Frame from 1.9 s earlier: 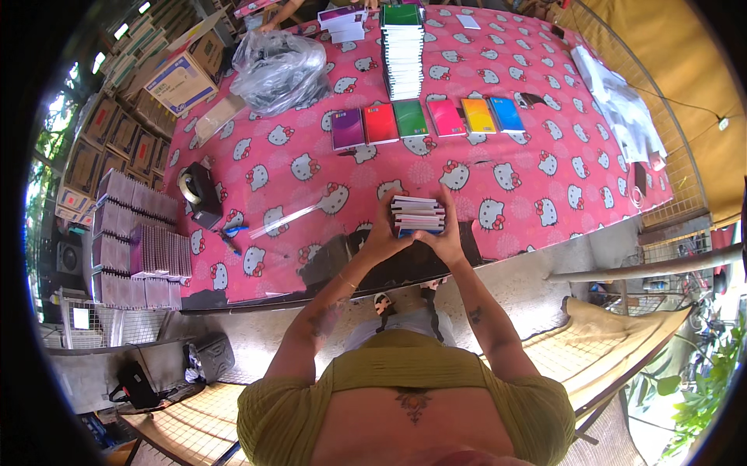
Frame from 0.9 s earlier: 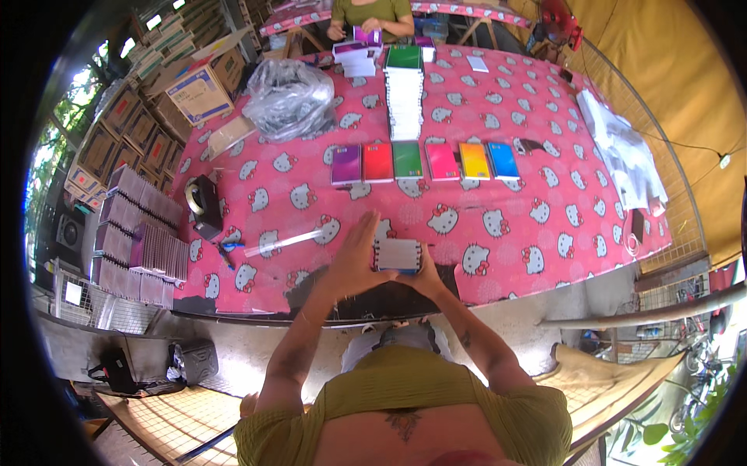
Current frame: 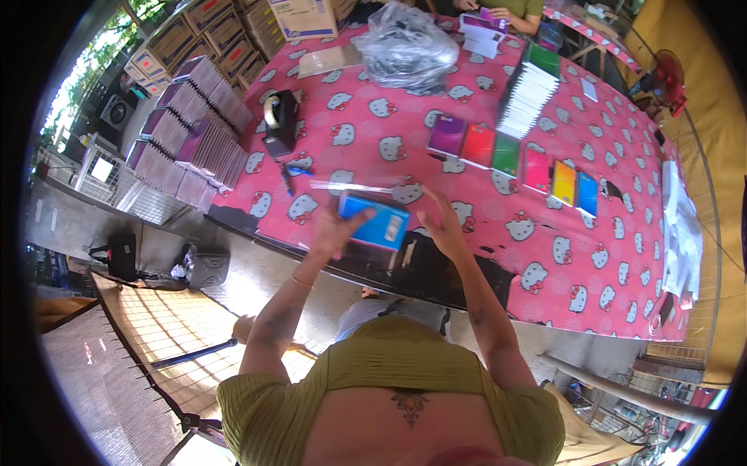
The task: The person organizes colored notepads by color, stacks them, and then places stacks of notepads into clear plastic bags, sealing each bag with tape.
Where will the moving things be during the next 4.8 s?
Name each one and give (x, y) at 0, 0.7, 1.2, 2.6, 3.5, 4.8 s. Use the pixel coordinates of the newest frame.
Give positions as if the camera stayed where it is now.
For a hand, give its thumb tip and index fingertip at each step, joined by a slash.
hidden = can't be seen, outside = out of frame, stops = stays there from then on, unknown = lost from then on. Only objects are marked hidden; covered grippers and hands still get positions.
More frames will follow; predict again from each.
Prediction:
stack of spiral notepads: (375, 223) (366, 186) (361, 186) (363, 183) (359, 182) (355, 186)
clear plastic bag: (354, 192) (354, 192) (356, 218) (364, 182) (360, 180) (354, 183)
left hand: (373, 212)/(358, 198) (362, 174)/(341, 172) (333, 238)/(332, 229) (368, 150)/(372, 143) (355, 191)/(361, 182) (280, 152)/(278, 158)
right hand: (411, 224)/(424, 188) (398, 193)/(401, 182) (380, 243)/(382, 236) (345, 217)/(346, 193) (364, 201)/(364, 181) (367, 209)/(367, 189)

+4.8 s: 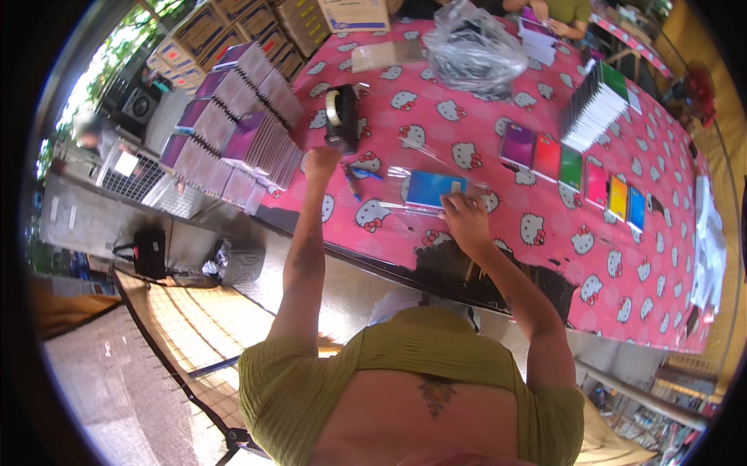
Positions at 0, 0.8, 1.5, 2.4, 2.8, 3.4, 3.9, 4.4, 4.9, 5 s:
stack of spiral notepads: (435, 192) (451, 188) (444, 194) (430, 189) (447, 186) (441, 189) (441, 197) (445, 191) (433, 187) (436, 188)
clear plastic bag: (435, 190) (450, 186) (444, 185) (428, 182) (447, 184) (442, 180) (441, 190) (446, 187) (434, 185) (436, 186)
left hand: (354, 147)/(350, 153) (452, 215)/(457, 199) (349, 129)/(343, 128) (414, 168)/(421, 155) (433, 165)/(439, 159) (440, 170)/(447, 158) (434, 189)/(437, 170) (424, 157)/(417, 141) (339, 136)/(342, 135) (337, 139)/(337, 140)
right hand: (449, 218)/(453, 199) (455, 171)/(461, 171) (434, 195)/(439, 177) (419, 188)/(426, 174) (465, 195)/(472, 168) (449, 157)/(448, 145) (446, 188)/(446, 172) (450, 173)/(459, 155) stops

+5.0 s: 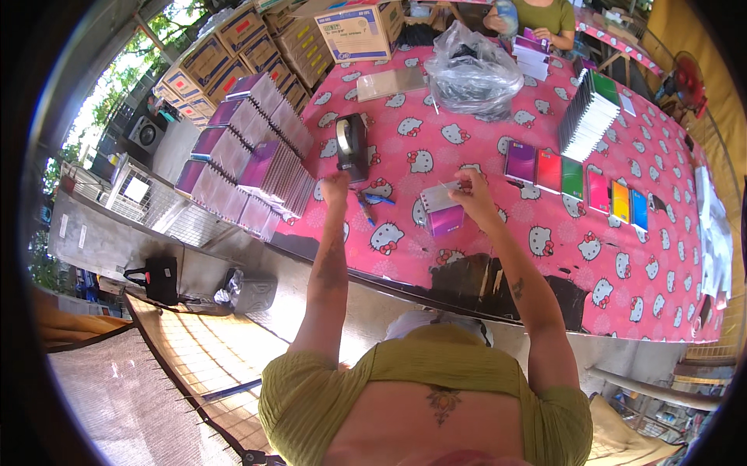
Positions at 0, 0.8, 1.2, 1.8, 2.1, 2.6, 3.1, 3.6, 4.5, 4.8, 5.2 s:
stack of spiral notepads: (442, 210) (448, 210) (457, 213) (453, 227) (452, 221) (454, 223) (460, 233) (456, 230) (458, 231) (448, 227) (454, 224)
clear plastic bag: (442, 207) (448, 210) (458, 208) (451, 222) (450, 216) (453, 212) (461, 225) (457, 226) (458, 228) (448, 224) (454, 221)
left hand: (344, 170)/(343, 170) (453, 183)/(445, 174) (446, 224)/(429, 204) (351, 165)/(348, 163) (349, 164)/(350, 162) (428, 205)/(436, 196) (457, 208)/(464, 204) (451, 208)/(454, 194) (452, 214)/(452, 200) (359, 155)/(350, 152) (346, 175)/(345, 174)
right hand: (454, 193)/(461, 175) (474, 213)/(476, 206) (464, 221)/(451, 214) (450, 219)/(454, 200) (439, 230)/(443, 214) (435, 227)/(441, 209) (463, 253)/(462, 225) (456, 214)/(455, 201) (464, 222)/(469, 199) stops

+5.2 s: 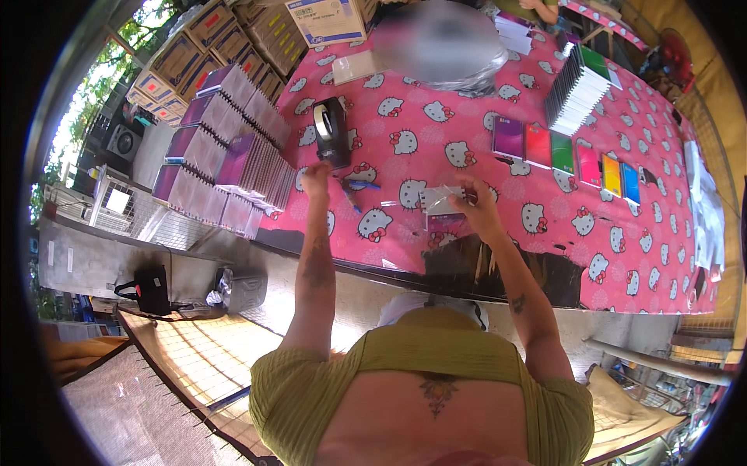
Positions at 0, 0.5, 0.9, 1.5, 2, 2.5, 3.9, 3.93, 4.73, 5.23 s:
stack of spiral notepads: (444, 206) (446, 211) (458, 205) (234, 187) hidden hidden hidden hidden hidden hidden
clear plastic bag: (444, 204) (446, 209) (458, 205) (234, 187) hidden hidden hidden hidden hidden hidden
blue notepad: (630, 184) (630, 184) (630, 184) (630, 184) (630, 184) (630, 184) (639, 201) (640, 205) (667, 239) (667, 239)
green notepad: hidden hidden hidden hidden hidden hidden hidden hidden (570, 158) (609, 211)
left hand: (327, 163)/(327, 162) (450, 194)/(446, 189) (455, 216)/(447, 185) (252, 166)/(232, 185) (449, 158)/(430, 135) (545, 147)/(541, 128) (617, 210)/(621, 201) (620, 207)/(625, 198) (592, 193)/(590, 185) (589, 186)/(590, 175)
right hand: (451, 200)/(458, 180) (453, 201)/(459, 179) (475, 207)/(474, 198) (462, 229)/(461, 216) (550, 220)/(554, 207) (620, 200)/(626, 190) (620, 202)/(631, 197) (621, 206)/(631, 200) (621, 246)/(626, 241) (604, 218)/(614, 205)

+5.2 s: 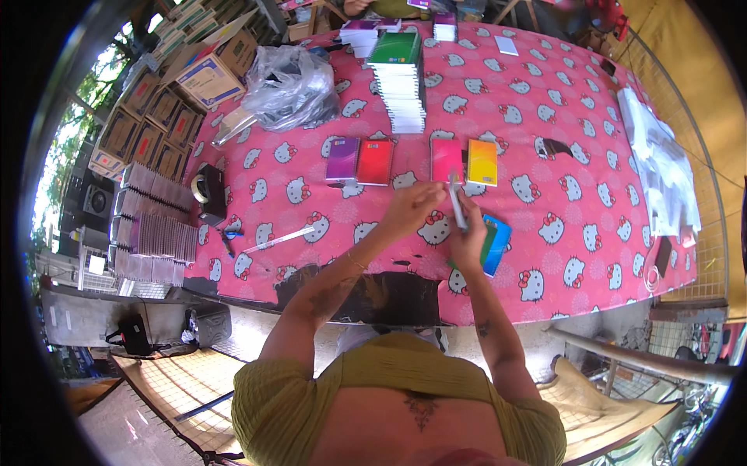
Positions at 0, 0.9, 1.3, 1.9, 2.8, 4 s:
green notepad: (458, 204) (486, 252) (486, 252) (486, 252) hidden hidden
pink notepad: (447, 160) (441, 159) (456, 192) (459, 266) (459, 266) hidden
yellow notepad: (482, 162) (482, 162) (483, 150) (477, 241) (480, 245) hidden
red notepad: (375, 162) (375, 162) (375, 162) (372, 159) (464, 208) hidden
purple notepad: (342, 160) (342, 160) (342, 160) (342, 160) (342, 160) (458, 234)
left hand: (415, 185)/(417, 172) (436, 173)/(426, 164) (448, 198)/(442, 176) (378, 165)/(355, 159) (456, 215)/(448, 178) (457, 228)/(458, 220)
right hand: (446, 216)/(461, 196) (478, 192)/(491, 178) (494, 158)/(501, 149) (504, 236)/(495, 224) (482, 255)/(504, 239) (462, 232)/(481, 219)

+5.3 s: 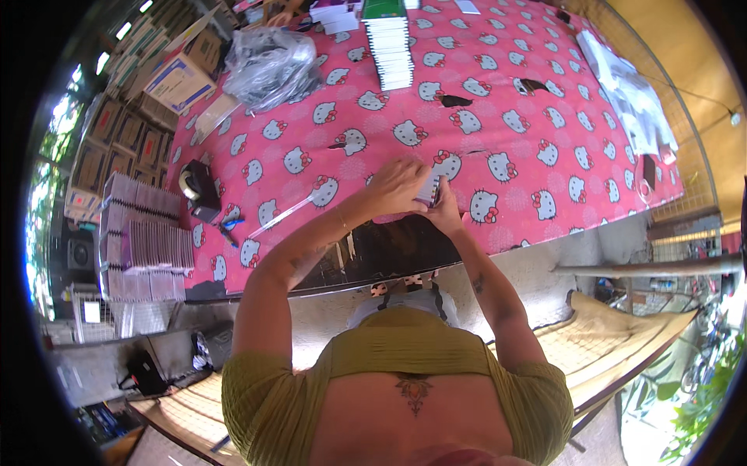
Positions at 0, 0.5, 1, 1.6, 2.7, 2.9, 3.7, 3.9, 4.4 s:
clear plastic bag: (284, 221) (284, 221) (284, 221) (284, 221) (284, 205) stops
blue notepad: hidden (361, 226) (279, 211) stops
left hand: (423, 212)/(428, 172) (335, 243)/(332, 229) (272, 225)/(278, 227) (273, 229)/(266, 229) (279, 180)/(280, 175) (276, 202)/(279, 193) (265, 222)/(259, 210) (206, 205)/(206, 206) (209, 212)/(209, 215)
right hand: (415, 208)/(429, 179) (399, 211)/(379, 208) (302, 203)/(309, 203) (310, 209)/(316, 204) (289, 246)/(279, 222) (287, 244)/(278, 220) (305, 220)/(293, 202) stops

